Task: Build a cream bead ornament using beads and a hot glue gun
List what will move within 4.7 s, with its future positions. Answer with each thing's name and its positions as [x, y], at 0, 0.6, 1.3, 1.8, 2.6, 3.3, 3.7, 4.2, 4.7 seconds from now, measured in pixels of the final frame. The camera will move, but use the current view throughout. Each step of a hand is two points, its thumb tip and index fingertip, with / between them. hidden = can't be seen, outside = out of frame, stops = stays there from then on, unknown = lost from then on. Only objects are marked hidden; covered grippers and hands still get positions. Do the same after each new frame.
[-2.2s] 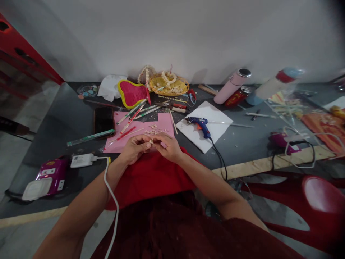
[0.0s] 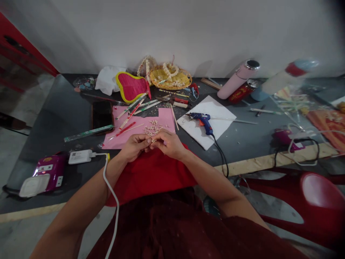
small cream bead ornament: [151, 140] [152, 139] [156, 134] [161, 128] [161, 129] [171, 121] [156, 134] [154, 137] [153, 138]
left hand: [152, 141]/[153, 145] [152, 140]/[153, 143] [151, 137]/[152, 138] [151, 138]/[152, 137] [152, 141]/[152, 135] [146, 134]/[145, 128] [151, 138]/[154, 134] [153, 139]/[154, 139] [153, 140]/[155, 139]
right hand: [153, 142]/[153, 141] [153, 143]/[150, 139] [157, 138]/[155, 134] [162, 132]/[161, 127] [162, 132]/[160, 127] [171, 123]/[171, 120] [157, 137]/[155, 133] [154, 140]/[151, 137] [153, 143]/[148, 137]

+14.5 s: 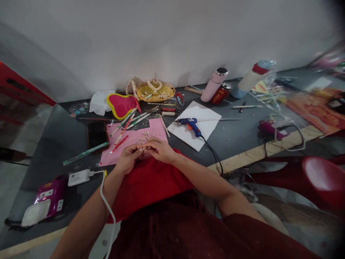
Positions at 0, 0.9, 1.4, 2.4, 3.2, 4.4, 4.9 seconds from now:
small cream bead ornament: [144, 148] [144, 149] [146, 145] [157, 87] hidden hidden hidden
left hand: [144, 150]/[145, 151] [144, 150]/[143, 153] [144, 148]/[145, 151] [142, 148]/[145, 150] [126, 141]/[128, 138] [134, 146]/[138, 142] [139, 145]/[140, 146]
right hand: [146, 151]/[142, 148] [145, 152]/[141, 148] [148, 148]/[146, 145] [159, 90]/[157, 87] [156, 139]/[148, 136] [155, 137]/[149, 134] [155, 138]/[150, 134]

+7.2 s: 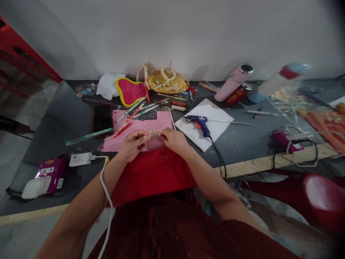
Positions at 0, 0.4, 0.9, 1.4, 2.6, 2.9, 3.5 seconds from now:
blue hot glue gun: [200, 122] [200, 122] [200, 122] [200, 121] [172, 129] [170, 131] [169, 132]
left hand: [148, 137]/[147, 135] [149, 138]/[148, 136] [148, 137]/[147, 134] [147, 136]/[146, 134] [144, 133]/[144, 129] stops
right hand: [162, 137]/[161, 136] [163, 136]/[161, 135] [176, 126]/[170, 121] [201, 127]/[205, 128] [172, 135]/[168, 136] [170, 137]/[167, 138] [168, 138]/[166, 139]

